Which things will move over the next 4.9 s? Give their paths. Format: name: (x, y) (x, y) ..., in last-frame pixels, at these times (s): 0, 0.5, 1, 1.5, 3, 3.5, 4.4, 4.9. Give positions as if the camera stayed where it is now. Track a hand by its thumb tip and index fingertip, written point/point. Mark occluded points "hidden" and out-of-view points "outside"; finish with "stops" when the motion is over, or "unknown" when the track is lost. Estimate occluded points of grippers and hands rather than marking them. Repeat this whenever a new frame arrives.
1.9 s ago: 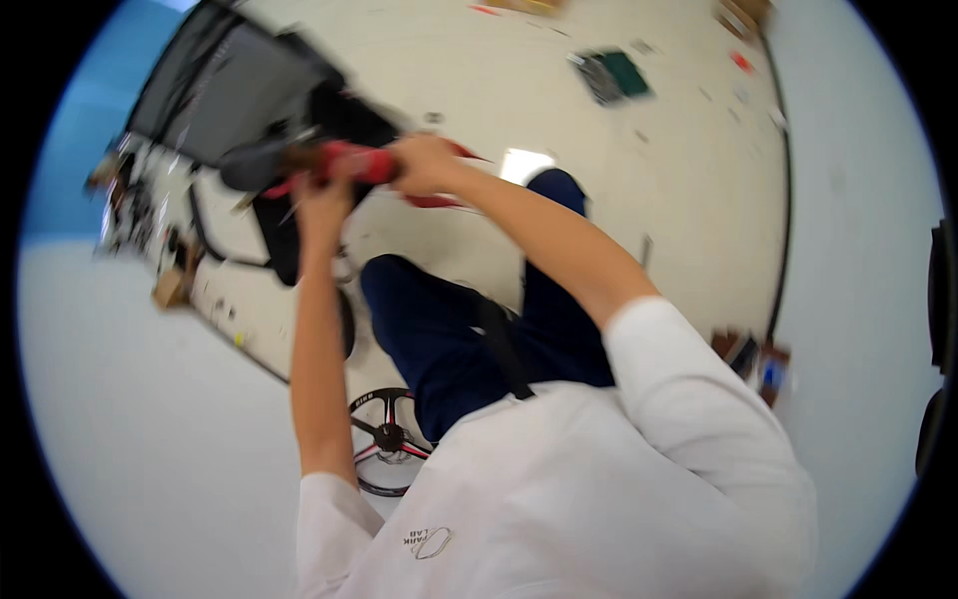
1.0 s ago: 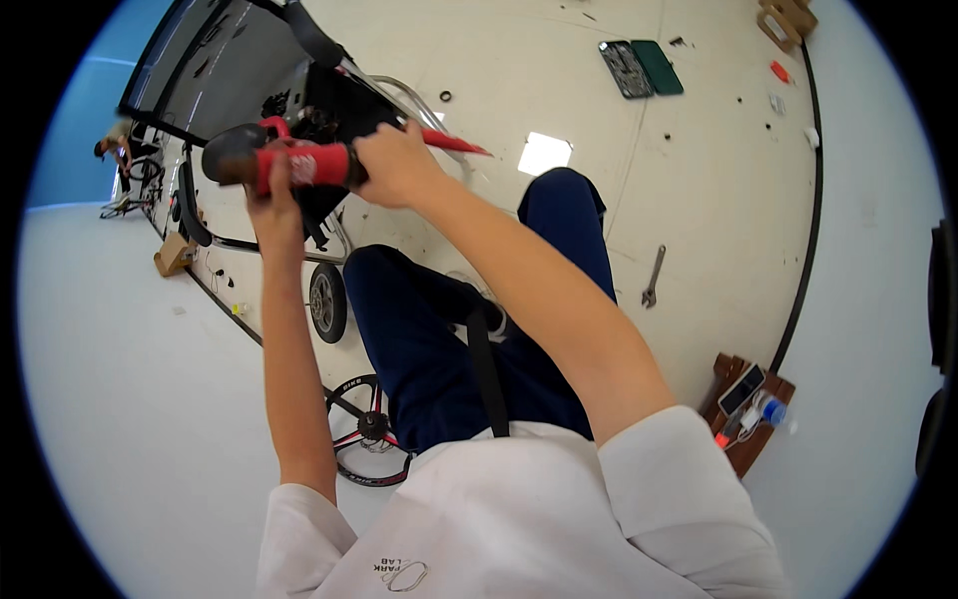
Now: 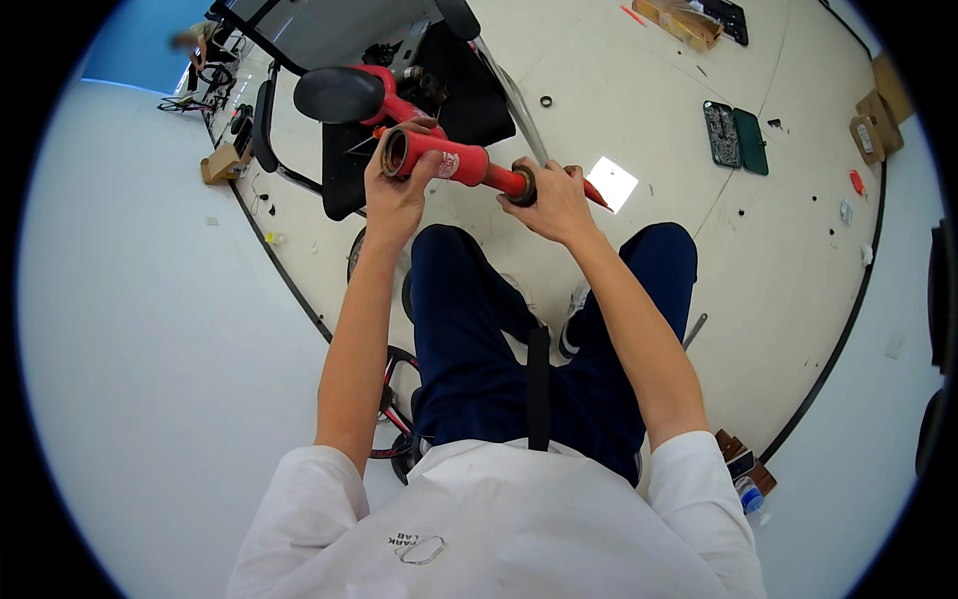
red bike frame with black saddle: (404, 115) (418, 116) (435, 106) stops
red bike fork: (542, 184) (641, 170) (658, 171) (642, 161) (611, 167) (623, 166) (624, 195) (637, 210)
stack of metal headset bearing rings: (522, 184) (646, 162) (666, 154) (650, 139) (618, 150) (630, 146) (650, 115) (678, 125)
left hand: (437, 151)/(429, 134) (488, 162)/(468, 136) (537, 151)/(526, 124) (533, 171)/(526, 143) (594, 230)/(579, 233) (608, 231)/(592, 236) (591, 254)/(588, 261) (598, 270)/(592, 268)
right hand: (505, 203)/(518, 177) (621, 161)/(633, 168) (661, 152)/(651, 155) (662, 150)/(646, 143) (591, 150)/(596, 158) (604, 148)/(610, 156) (654, 112)/(640, 114) (683, 117)/(684, 124)

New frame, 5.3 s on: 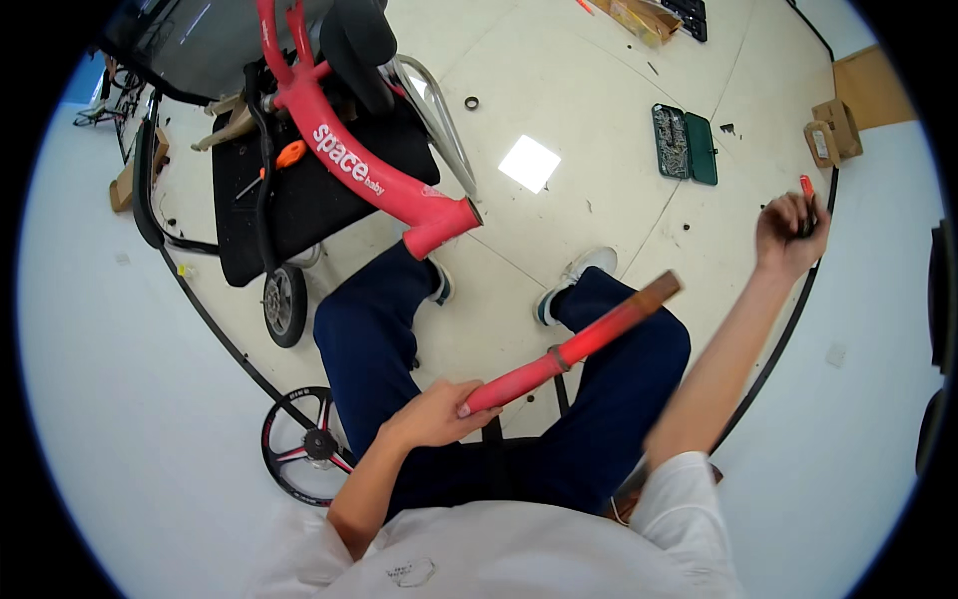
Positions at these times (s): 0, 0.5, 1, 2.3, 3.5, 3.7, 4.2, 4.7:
red bike fork: (551, 364) (496, 284) (503, 298) (559, 262) (600, 249) (599, 251) (570, 221) (585, 218)
stack of metal headset bearing rings: (802, 219) (566, 244) (545, 210) (560, 214) hidden hidden hidden hidden
black headset ring: (472, 103) (472, 103) (472, 103) (686, 209) (686, 172) (677, 183) (596, 177) (590, 187)
left hand: (503, 402)/(494, 398) (486, 323)/(468, 322) (491, 338)/(474, 331) (513, 309)/(492, 301) (549, 303)/(541, 301) (547, 308)/(539, 306) (533, 289)/(522, 277) (562, 271)/(554, 271)
right hand: (801, 189)/(794, 208) (557, 242)/(562, 244) (544, 222)/(544, 206) (692, 214)/(685, 198) (704, 161)/(687, 160) (711, 159)/(705, 171) (616, 149)/(610, 163) (602, 154)/(609, 175)

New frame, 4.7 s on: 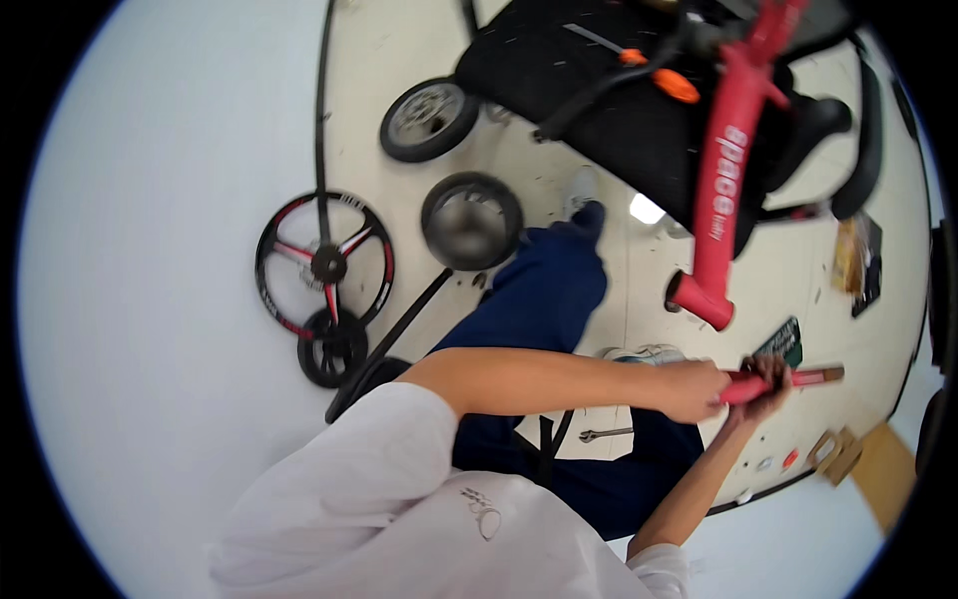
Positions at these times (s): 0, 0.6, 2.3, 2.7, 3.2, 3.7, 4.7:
red bike fork: (747, 386) (753, 368) (651, 345) (645, 355) (645, 358) (674, 360) (712, 395)
stack of metal headset bearing rings: hidden hidden (660, 303) (659, 302) (662, 305) (750, 360) (780, 411)
black headset ring: (769, 379) (772, 352) (668, 346) (662, 355) (662, 358) (690, 364) (726, 401)
left hand: (714, 407)/(704, 394) (734, 390)/(721, 390) (624, 362)/(615, 351) (626, 371)/(617, 361) (624, 376)/(616, 363) (644, 370)/(635, 358) (673, 400)/(660, 384)
right hand: (787, 365)/(774, 374) (789, 374)/(768, 333) (653, 303)/(674, 302) (659, 308)/(669, 300) (660, 309)/(672, 306) (749, 358)/(748, 350) (789, 421)/(799, 395)

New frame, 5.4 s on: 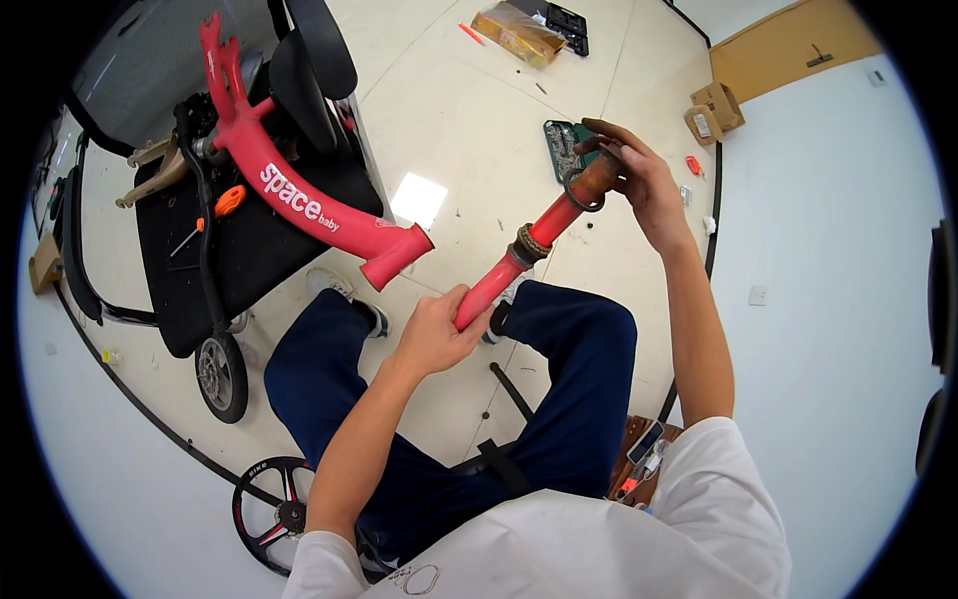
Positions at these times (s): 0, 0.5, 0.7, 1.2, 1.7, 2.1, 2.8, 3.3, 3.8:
stack of metal headset bearing rings: (593, 177) (609, 156) (618, 160) (599, 160) (531, 236) (518, 231) (539, 240) stops
right hand: (620, 153)/(589, 127) (644, 140)/(597, 130) (657, 143)/(610, 131) (621, 133)/(586, 138) (566, 162)/(541, 157) (534, 213)/(504, 203) (524, 252)/(528, 214) (561, 216)/(558, 185) (624, 140)/(609, 127)

